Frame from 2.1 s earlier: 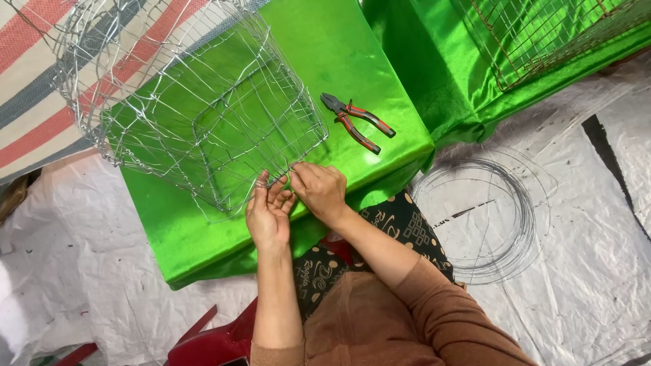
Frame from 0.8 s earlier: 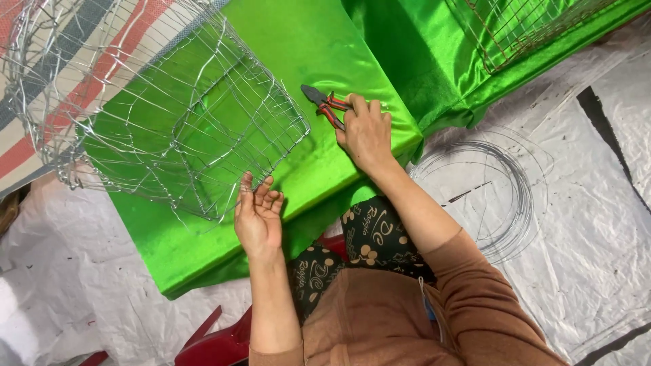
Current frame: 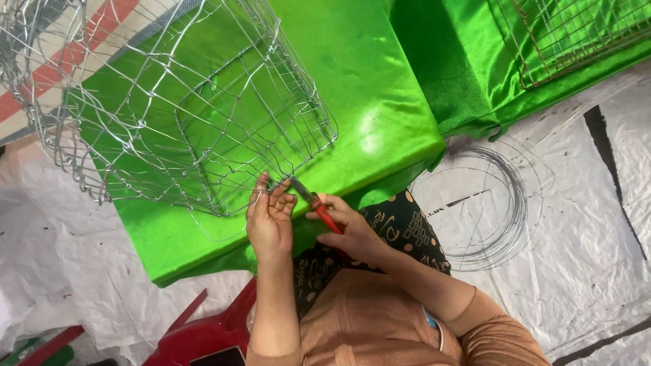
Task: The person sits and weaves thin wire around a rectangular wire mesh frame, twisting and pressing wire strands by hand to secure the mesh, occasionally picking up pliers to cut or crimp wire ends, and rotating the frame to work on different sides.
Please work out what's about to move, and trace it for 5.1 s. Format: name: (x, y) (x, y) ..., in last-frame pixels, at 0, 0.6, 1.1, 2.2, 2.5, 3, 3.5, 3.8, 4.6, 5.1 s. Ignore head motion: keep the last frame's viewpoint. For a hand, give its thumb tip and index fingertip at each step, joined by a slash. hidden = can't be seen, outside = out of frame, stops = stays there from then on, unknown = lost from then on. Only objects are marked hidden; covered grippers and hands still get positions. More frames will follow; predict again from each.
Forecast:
silver wire mesh basket: (178, 100) (180, 105) (178, 94) (180, 84) (167, 89) (165, 88) (163, 78) (166, 82) (165, 84) (171, 94)
red and black pliers: (318, 208) (322, 201) (323, 183) (345, 162) (373, 175) (374, 115) (385, 122) stops
left hand: (261, 190)/(266, 175) (264, 191)/(268, 174) (264, 183)/(268, 165) (279, 177)/(281, 162) (250, 186)/(253, 168) (244, 188)/(248, 172) (249, 186)/(251, 169) (251, 190)/(254, 174) (261, 197)/(265, 187) (289, 185)/(281, 169)
right hand: (317, 240)/(309, 217) (323, 231)/(317, 211) (336, 203)/(341, 193) (372, 159)/(368, 159) (384, 193)/(380, 182) (375, 142)/(384, 126) (284, 167)/(282, 165) (278, 166)/(285, 174) (272, 182)/(279, 177) (286, 186)/(278, 174)

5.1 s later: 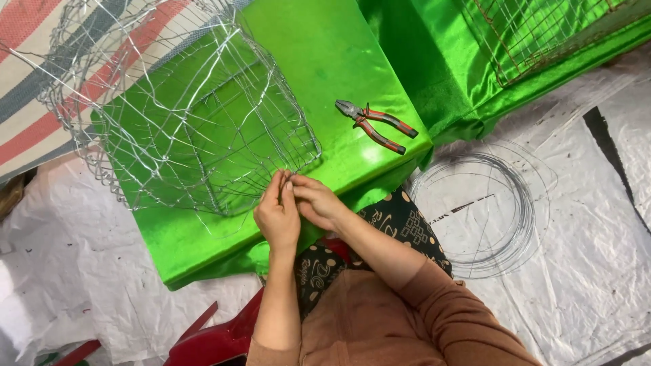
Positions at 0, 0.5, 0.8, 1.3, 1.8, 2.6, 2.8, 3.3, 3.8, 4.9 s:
silver wire mesh basket: (183, 107) (192, 113) (187, 116) (189, 120) (195, 123) (186, 112) (186, 112) (171, 123) (203, 116) (168, 109)
left hand: (289, 185)/(281, 171) (301, 206)/(291, 192) (259, 204)/(257, 187) (276, 201)/(274, 187) (290, 189)/(289, 184) (267, 252)/(264, 232) (80, 222)/(49, 207) (144, 262)/(117, 219) (181, 246)/(155, 227) (202, 237)/(197, 220)
right hand: (287, 187)/(279, 176) (289, 178)/(283, 184) (284, 182)/(281, 189) (294, 188)/(284, 183) (296, 196)/(286, 195) (300, 206)/(298, 198) (328, 109)/(319, 87) outside (301, 1)/outside (272, 74)/(295, 29)

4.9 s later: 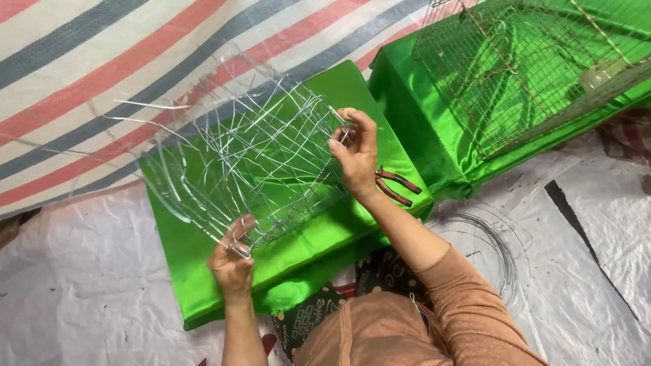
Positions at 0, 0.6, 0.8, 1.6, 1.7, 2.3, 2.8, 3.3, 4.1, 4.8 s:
silver wire mesh basket: (249, 158) (251, 156) (252, 155) (267, 141) (277, 139) (282, 144) (259, 174) (258, 173) (251, 174) (236, 178)
left hand: (254, 261)/(247, 248) (257, 254)/(255, 246) (255, 254)/(252, 243) (237, 208)/(223, 197) (229, 200)/(235, 197) (194, 164)/(202, 153) (191, 205)/(171, 181) (195, 204)/(171, 195) (161, 202)/(160, 170) (212, 184)/(176, 156)
right hand: (330, 139)/(351, 113) (332, 183)/(355, 157) (328, 184)/(349, 154) (237, 240)/(230, 224) (248, 235)/(242, 218) (273, 242)/(278, 204) (314, 74)/(311, 56) (289, 138)/(274, 93) (325, 144)/(305, 115) (314, 160)/(285, 135)

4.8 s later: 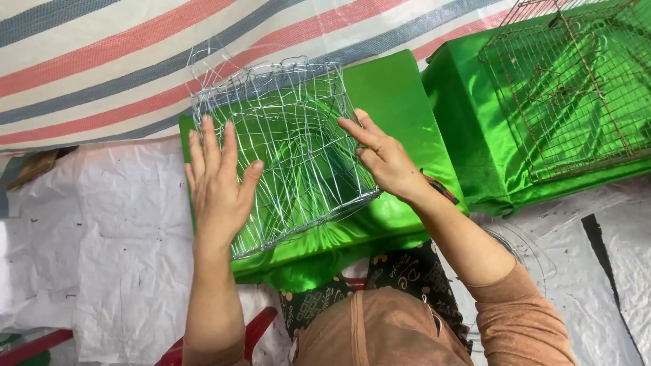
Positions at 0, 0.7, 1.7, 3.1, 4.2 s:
silver wire mesh basket: (285, 158) (283, 154) (289, 159) (279, 114) (280, 106)
left hand: (260, 160)/(228, 124) (265, 162)/(232, 125) (271, 161)/(235, 127) (262, 198)/(229, 189) (247, 183)/(230, 171)
right hand: (364, 153)/(339, 121) (362, 152)/(338, 122) (298, 121)/(308, 86) (348, 136)/(344, 140) (342, 160)/(357, 147)

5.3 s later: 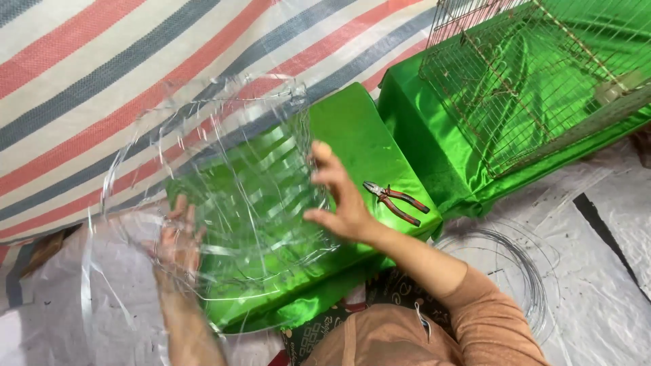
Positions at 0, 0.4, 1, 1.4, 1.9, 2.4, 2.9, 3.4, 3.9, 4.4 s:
silver wire mesh basket: (234, 193) (249, 184) (222, 203) (225, 203) (238, 196) (241, 195) (245, 193) (236, 195) (176, 114) (249, 177)
left hand: (136, 247)/(173, 208) (183, 238)/(206, 233) (173, 262)/(164, 247) (181, 238)/(187, 228) (189, 229)/(195, 224) (195, 234)/(197, 223) (189, 196)/(169, 182) (282, 155)/(286, 136) (40, 80)/(28, 62) (201, 215)/(202, 212)
right hand: (303, 214)/(310, 178) (331, 214)/(322, 197) (305, 194)/(297, 189) (277, 210)/(289, 199) (292, 233)/(308, 210) (303, 227)/(328, 214) (306, 217)/(329, 214) (292, 205)/(305, 182) (432, 212)/(437, 180) (336, 188)/(331, 140)

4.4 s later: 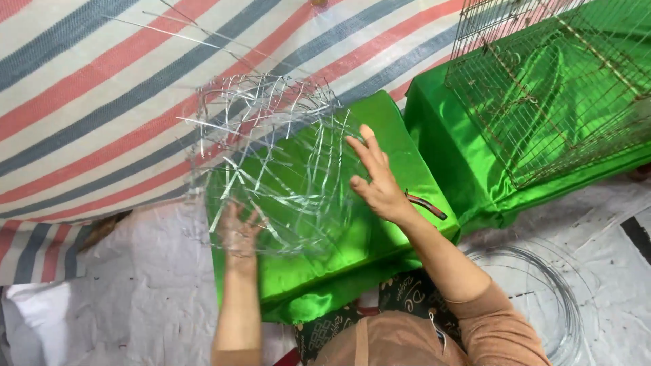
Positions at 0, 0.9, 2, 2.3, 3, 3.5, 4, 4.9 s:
silver wire mesh basket: (273, 168) (280, 172) (284, 162) (283, 165) (275, 180) (280, 207) (279, 213) (275, 229)
left hand: (230, 201)/(231, 199) (291, 121)/(261, 89) (285, 138)/(269, 114) (280, 142)/(267, 123) (215, 227)/(205, 211) (220, 265)/(224, 258) (251, 140)/(227, 128) (268, 187)/(240, 150)
right hand: (348, 179)/(348, 136) (296, 209)/(307, 163) (308, 187)/(311, 156) (307, 186)/(306, 156) (322, 164)/(307, 116) (325, 162)/(311, 140) (230, 118)/(231, 98) (240, 190)/(236, 170)

